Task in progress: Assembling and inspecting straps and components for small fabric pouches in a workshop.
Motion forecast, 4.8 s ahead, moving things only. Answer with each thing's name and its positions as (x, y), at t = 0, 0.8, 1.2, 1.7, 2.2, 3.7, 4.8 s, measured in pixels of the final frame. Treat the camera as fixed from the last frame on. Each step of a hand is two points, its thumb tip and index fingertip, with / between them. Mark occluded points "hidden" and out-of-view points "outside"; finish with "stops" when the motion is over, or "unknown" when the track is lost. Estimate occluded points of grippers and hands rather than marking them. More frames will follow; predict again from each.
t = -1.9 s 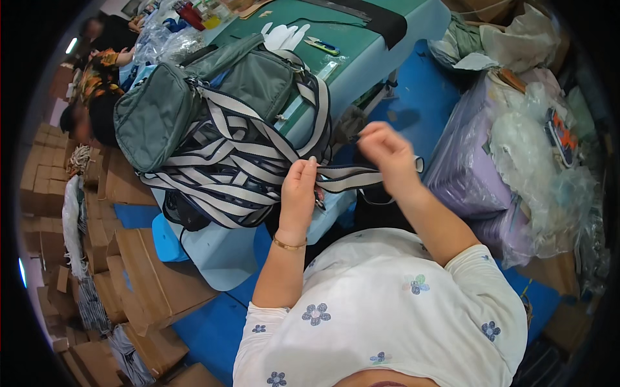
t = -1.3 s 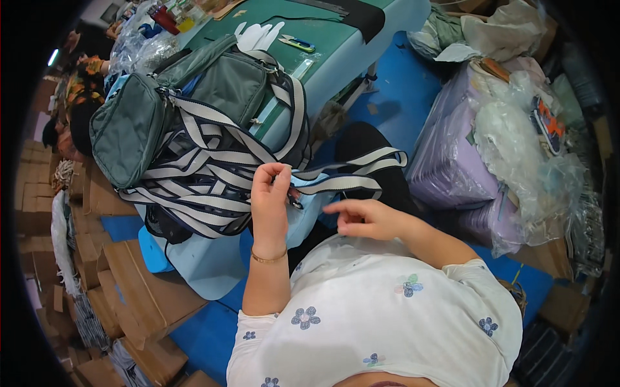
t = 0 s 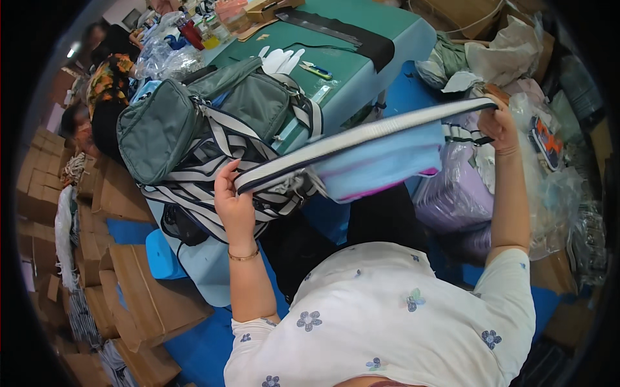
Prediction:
light blue pouch with striped strap: (380, 163) (390, 191) (387, 194) (391, 199) (393, 200) (394, 209) (393, 222)
left hand: (249, 183)/(238, 161) (322, 221)/(323, 198) (318, 197)/(324, 176) (288, 203)/(288, 192) (325, 234)/(320, 219) (310, 209)/(307, 214) (345, 204)/(347, 195)
right hand: (498, 113)/(483, 101) (479, 100)/(474, 96) (474, 124)/(471, 125) (483, 128)/(482, 125) (484, 133)/(481, 125) (485, 146)/(483, 131) (390, 201)/(368, 198)

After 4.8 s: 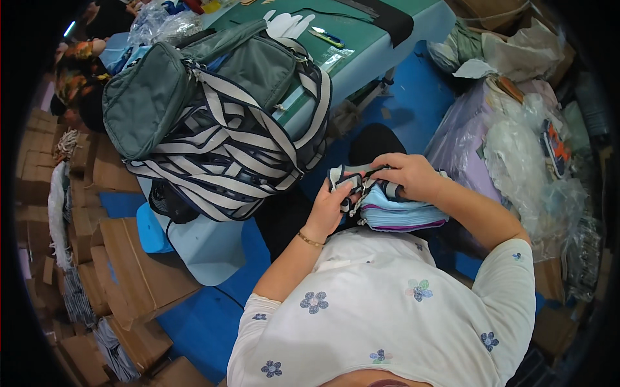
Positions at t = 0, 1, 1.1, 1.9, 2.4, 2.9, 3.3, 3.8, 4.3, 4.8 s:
light blue pouch with striped strap: (399, 207) (397, 212) (397, 209) (381, 212) (422, 201) (429, 197) (440, 184) (407, 176) (355, 193) (366, 173)
left hand: (350, 183)/(352, 173) (355, 216)/(358, 208) (357, 215)/(358, 207) (316, 190)/(333, 157) (359, 215)/(368, 188) (387, 223)/(395, 211) (372, 198)/(364, 162) (302, 149)/(298, 131) (337, 169)/(318, 123) (283, 151)/(292, 135)
right hand: (397, 183)/(375, 179) (382, 221)/(373, 213) (384, 223)/(376, 216) (391, 215)/(372, 209) (550, 141)/(542, 126) (564, 119)/(552, 95) (506, 112)/(503, 81) (535, 90)/(535, 63) (447, 130)/(435, 115) (504, 100)/(501, 86)

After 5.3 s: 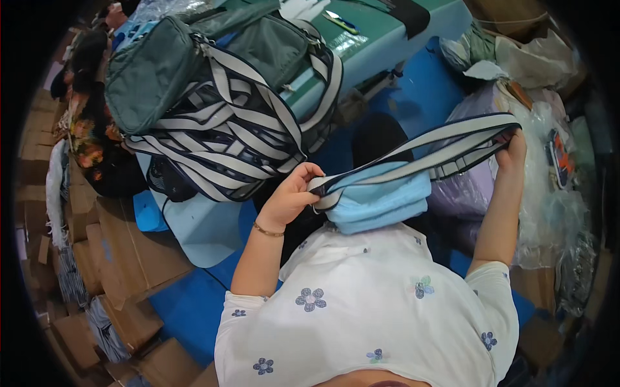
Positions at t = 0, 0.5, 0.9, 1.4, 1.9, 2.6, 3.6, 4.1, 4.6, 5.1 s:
light blue pouch with striped strap: (378, 198) (378, 198) (399, 170) (414, 169) (405, 201) (358, 152) (321, 202) (320, 194) (314, 196) (315, 194)
left hand: (317, 200)/(321, 171) (332, 194)/(329, 181) (334, 197)/(331, 181) (332, 174)/(338, 165) (357, 189)/(347, 115) (279, 126)/(269, 93) (333, 220)/(343, 186) (297, 214)/(297, 197) (281, 213)/(280, 207) (284, 215)/(288, 200)
right hand: (509, 122)/(506, 109) (531, 120)/(525, 107) (565, 93)/(546, 54) unknown

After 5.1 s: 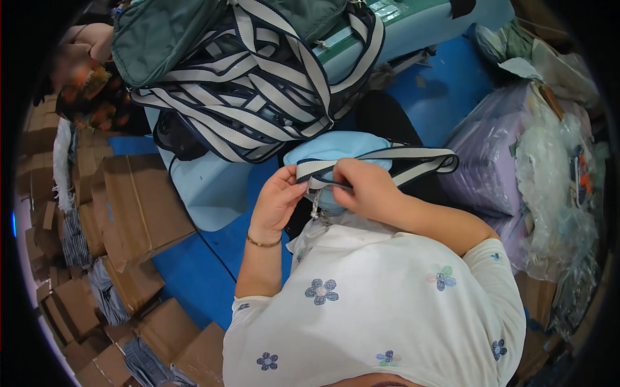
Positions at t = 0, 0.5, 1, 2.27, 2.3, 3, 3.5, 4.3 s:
light blue pouch with striped strap: (339, 163) (339, 163) (344, 160) (344, 161) (344, 160) (359, 156) (407, 150) (387, 157)
left hand: (303, 181)/(308, 166) (295, 170)/(306, 175) (315, 190)/(313, 180) (318, 181)/(318, 167) (320, 184)/(318, 168) (326, 173)/(322, 177) (411, 120)/(389, 62) (224, 193)/(240, 195)
right hand: (337, 193)/(344, 184) (338, 202)/(327, 193) (343, 187)/(333, 176) (438, 140)/(429, 122) (446, 143)/(437, 124) (501, 92)/(502, 79) (418, 84)/(390, 44) (431, 106)/(420, 83)

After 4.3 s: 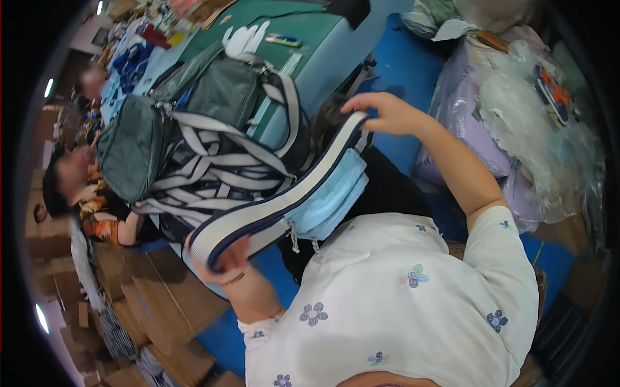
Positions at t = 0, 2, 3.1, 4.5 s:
light blue pouch with striped strap: (327, 196) (317, 193) (317, 189) (311, 187)
left hand: (210, 267)/(221, 265) (333, 230)/(336, 229) (333, 231)/(342, 227) (331, 222)/(340, 217)
right hand: (365, 126)/(345, 111) (355, 202)/(325, 189) (272, 39)/(260, 39) (288, 56)/(289, 54)

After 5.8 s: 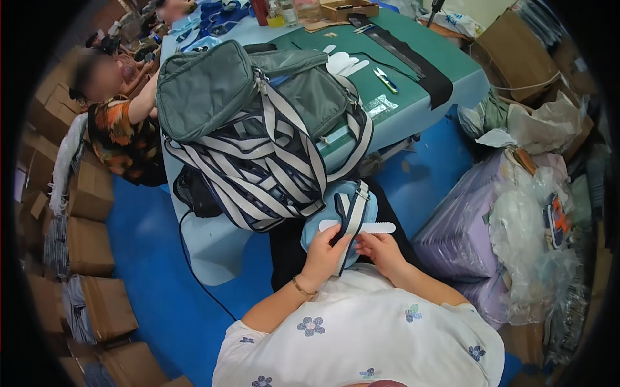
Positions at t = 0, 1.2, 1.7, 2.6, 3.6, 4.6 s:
white paper strip: (358, 227) (344, 256) (355, 244) (346, 252) (348, 257) (357, 261)
left hand: (349, 240)/(345, 229) (348, 270)/(353, 258) (348, 256)/(348, 249) (344, 259)/(341, 250) (343, 258)/(345, 250) (350, 270)/(356, 262)
right hand: (364, 234)/(358, 231) (349, 269)/(348, 260) (358, 249)/(355, 247) (352, 256)/(357, 253) (351, 259)/(350, 261) (361, 260)/(357, 257)

